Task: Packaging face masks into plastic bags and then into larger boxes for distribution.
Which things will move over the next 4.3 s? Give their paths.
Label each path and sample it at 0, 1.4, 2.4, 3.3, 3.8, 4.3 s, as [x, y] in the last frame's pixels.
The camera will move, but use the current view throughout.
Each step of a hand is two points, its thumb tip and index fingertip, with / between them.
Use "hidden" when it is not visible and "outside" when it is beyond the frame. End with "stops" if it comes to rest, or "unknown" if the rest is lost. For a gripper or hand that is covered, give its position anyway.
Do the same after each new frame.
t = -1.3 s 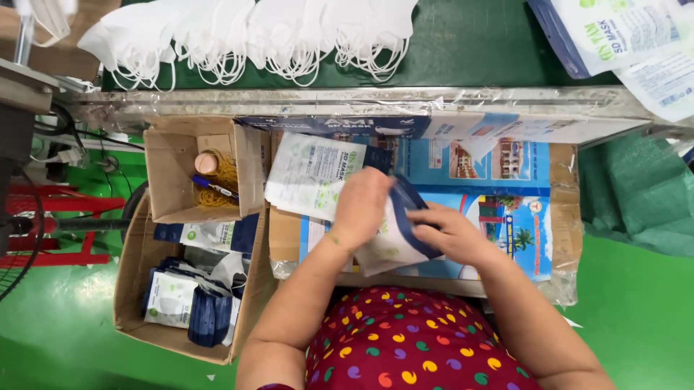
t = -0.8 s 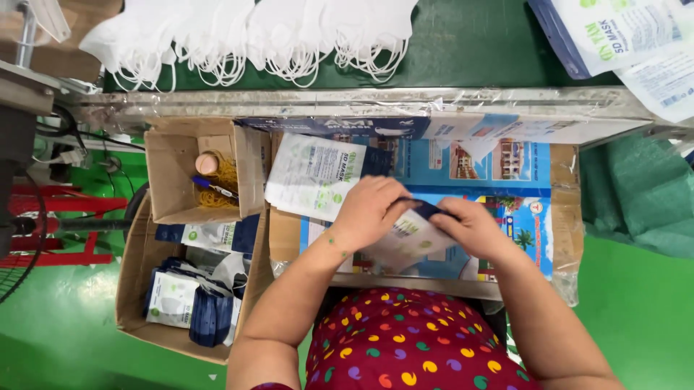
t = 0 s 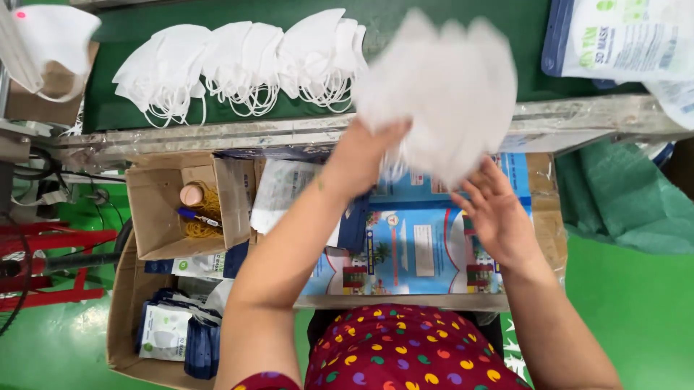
bunch of white face masks: [439, 97] [420, 217] hidden hidden hidden hidden
white and navy mask bag: [298, 197] [309, 206] [392, 261] [491, 111] [539, 75] [539, 75]
bunch of white face masks: [321, 56] [321, 56] [321, 56] [330, 67] [407, 129] [409, 225]
left hand: [407, 128]/[411, 106] [348, 204]/[342, 199] [396, 228]/[395, 225] [365, 122]/[351, 89] [391, 160]/[392, 133] [397, 242]/[405, 189]
right hand: [505, 193]/[475, 163] [436, 228]/[426, 214] [401, 259]/[397, 240] [499, 177]/[482, 163] [469, 195]/[464, 165] [405, 253]/[421, 203]

